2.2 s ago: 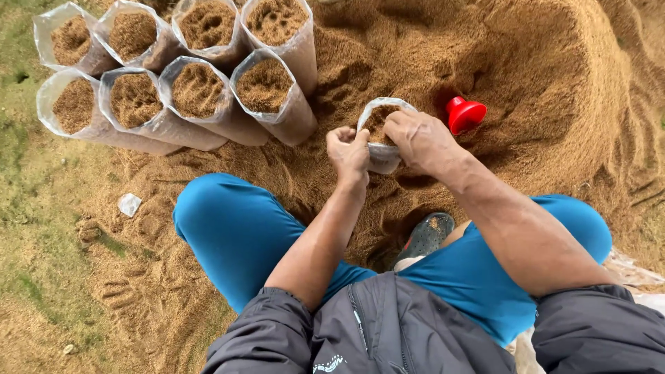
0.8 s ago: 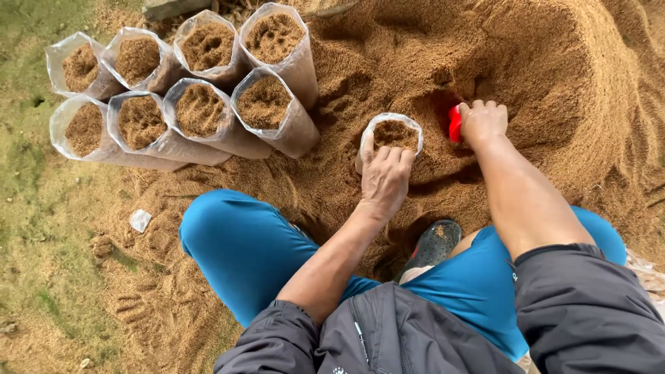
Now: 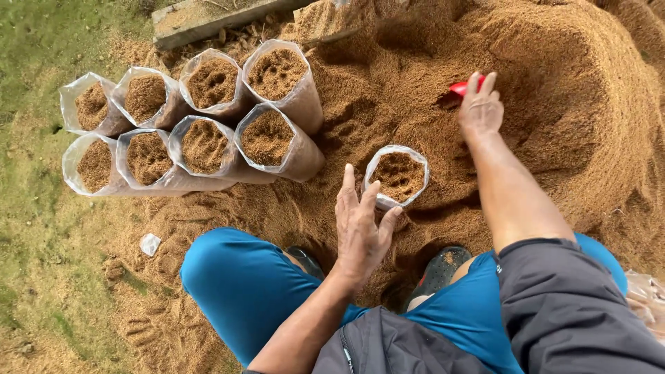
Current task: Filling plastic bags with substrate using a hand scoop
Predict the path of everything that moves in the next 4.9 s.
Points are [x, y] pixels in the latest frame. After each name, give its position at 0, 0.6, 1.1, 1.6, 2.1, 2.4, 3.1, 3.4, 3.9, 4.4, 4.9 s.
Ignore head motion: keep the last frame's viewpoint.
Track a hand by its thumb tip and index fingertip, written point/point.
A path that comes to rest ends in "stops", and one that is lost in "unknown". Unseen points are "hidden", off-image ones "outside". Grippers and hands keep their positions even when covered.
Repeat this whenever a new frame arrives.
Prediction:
red plastic funnel scoop: [464, 87] [461, 129] [457, 145] [399, 180] [448, 142] [453, 161] stops
clear plastic bag of substrate: [397, 177] [391, 191] [398, 186] [392, 190] [396, 189] [384, 199] [392, 196] [393, 195] [393, 198] [388, 201] [389, 194]
left hand: [398, 208]/[380, 185] [377, 204]/[375, 186] [381, 199]/[377, 171] [380, 199]/[377, 168] [374, 182]/[371, 178] [377, 164]/[381, 177] [401, 174]/[382, 173] [397, 167]/[377, 166] [389, 185]/[380, 183] [365, 196]/[352, 196] [370, 202]/[365, 198]
right hand: [474, 98]/[480, 73] [454, 141]/[456, 123] [455, 155]/[456, 129] [412, 184]/[405, 158] [452, 154]/[477, 124] [387, 231]/[386, 187] [382, 255]/[374, 203] [389, 246]/[380, 201] [381, 255]/[371, 205] [398, 226]/[385, 206] [417, 197]/[416, 200]

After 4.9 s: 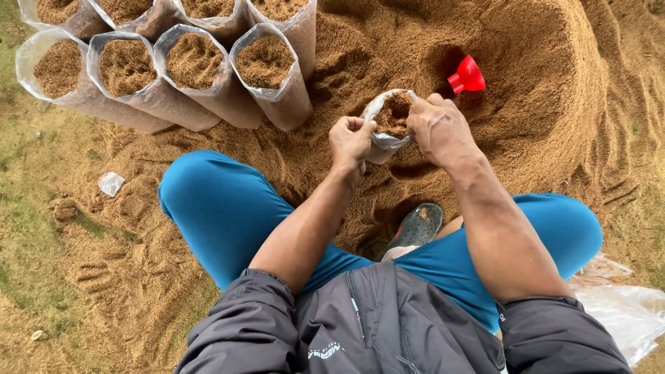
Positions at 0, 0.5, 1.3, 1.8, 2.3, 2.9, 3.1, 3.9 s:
clear plastic bag of substrate: [391, 123] [383, 121] [377, 118] [387, 119] [385, 119] [381, 112] stops
left hand: [374, 127]/[368, 124] [375, 126]/[360, 119] [378, 124]/[356, 129] [367, 125]/[366, 123] [375, 132]/[365, 131] [361, 113]/[361, 113] [354, 111]/[351, 115] [361, 129]/[356, 120]
right hand: [418, 126]/[416, 129] [400, 123]/[397, 136] [394, 129]/[397, 133] [383, 141]/[375, 137] [402, 128]/[405, 128] [387, 132]/[369, 119] [397, 136]/[382, 119] [388, 125]/[388, 137]

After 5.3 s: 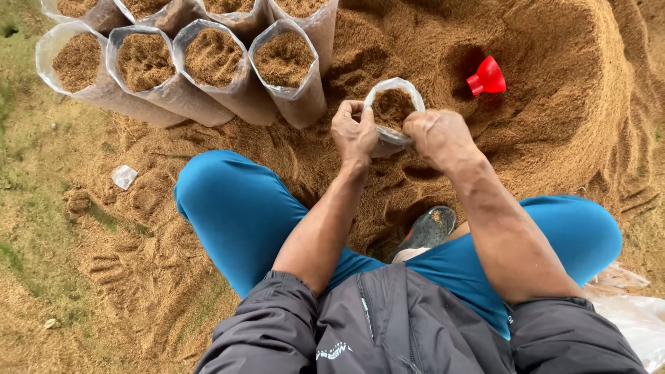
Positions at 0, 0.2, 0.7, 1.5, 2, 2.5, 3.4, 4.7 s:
red plastic funnel scoop: [486, 77] [486, 77] [490, 74] [470, 82] [512, 33] [463, 80] [452, 100] [472, 83]
clear plastic bag of substrate: [393, 114] [391, 116] [395, 113] [407, 108] [417, 108] [399, 120] [409, 128] [405, 129]
left hand: [367, 115]/[370, 110] [367, 115]/[369, 110] [435, 138]/[416, 130] [433, 131]/[410, 130] [417, 139]/[399, 114] [392, 126]/[381, 121] [393, 136]/[389, 106] [388, 126]/[378, 108]
right hand: [417, 128]/[411, 132] [405, 131]/[400, 131] [460, 100]/[462, 98] [480, 79]/[484, 91] [501, 52]/[526, 29] [453, 90]/[460, 76] [448, 103]/[460, 85] [432, 110]/[441, 109]

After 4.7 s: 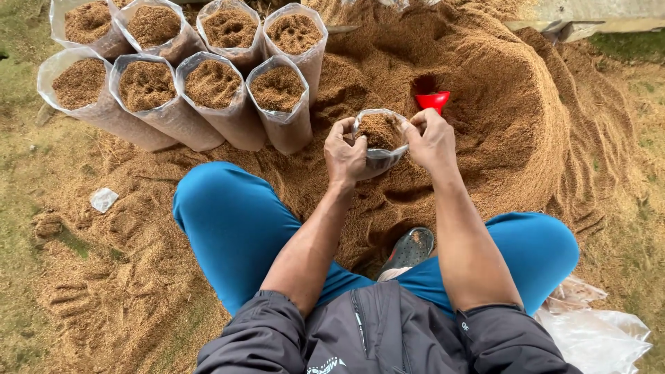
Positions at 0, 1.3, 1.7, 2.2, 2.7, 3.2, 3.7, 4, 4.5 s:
left hand: [364, 136]/[356, 121] [359, 129]/[363, 130] [374, 149]/[362, 147] [363, 146]/[365, 144] [357, 137]/[358, 134] [362, 133]/[365, 133] [363, 142]/[357, 138] stops
right hand: [402, 123]/[410, 122] [391, 157]/[372, 156] [415, 138]/[408, 143] [386, 156]/[385, 163] [398, 149]/[397, 151] [389, 156]/[370, 144] [392, 146]/[388, 162] [379, 153]/[374, 157] [388, 145]/[385, 154]

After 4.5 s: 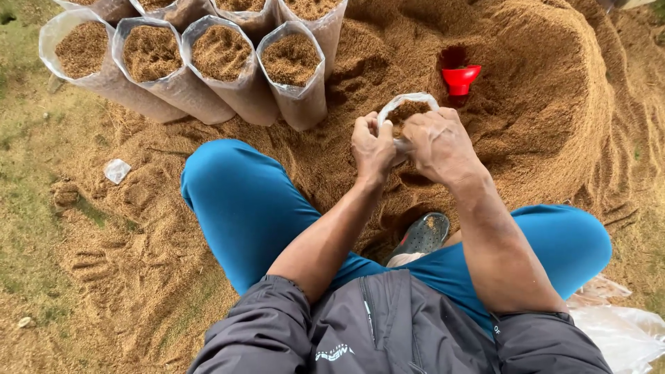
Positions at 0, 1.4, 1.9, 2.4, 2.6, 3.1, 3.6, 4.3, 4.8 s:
red plastic funnel scoop: [460, 79] [456, 83] [449, 89] [474, 86] [443, 113] [461, 109] [460, 105] [440, 106] [463, 93]
clear plastic bag of substrate: [405, 123] [411, 120] [437, 114] [420, 120] [418, 125] [419, 130] stops
left hand: [387, 127]/[382, 125] [426, 143]/[426, 145] [448, 129]/[424, 130] [411, 121]/[402, 115] [403, 130]/[401, 115] [404, 133]/[405, 107] [411, 132]/[409, 102] [409, 132]/[410, 100] [402, 115]/[400, 104]
right hand: [411, 133]/[408, 143] [469, 80]/[497, 83] [459, 79]/[465, 91] [468, 97]/[485, 85] [451, 113]/[455, 113] [469, 112]/[472, 107] [469, 110]/[476, 91] [436, 128]/[451, 97] [458, 107]/[502, 80]

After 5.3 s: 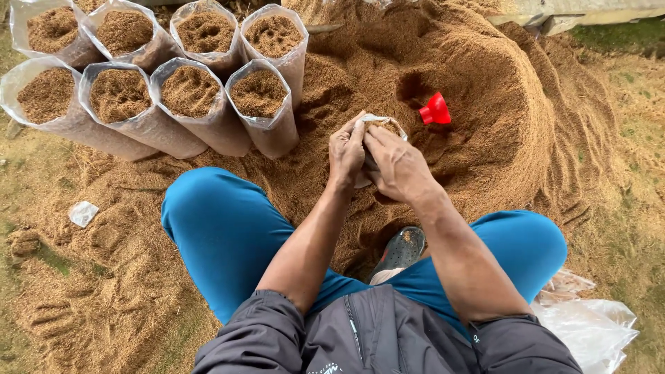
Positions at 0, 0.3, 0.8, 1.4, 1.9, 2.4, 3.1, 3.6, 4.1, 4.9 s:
left hand: [362, 124]/[371, 115] [360, 118]/[367, 109] [359, 117]/[363, 105] [353, 112]/[359, 97] [385, 128]/[387, 121] [380, 139]/[382, 147] [353, 130]/[367, 119] [364, 134]/[379, 108] [357, 134]/[375, 114] [365, 133]/[375, 128]
right hand: [388, 169]/[366, 140] [371, 156]/[363, 141] [390, 130]/[400, 129] [397, 126]/[398, 121] [397, 126]/[396, 125] [402, 122]/[399, 121] [379, 148]/[384, 140] [362, 186]/[365, 149] [370, 188]/[373, 175] [371, 177]/[370, 163]

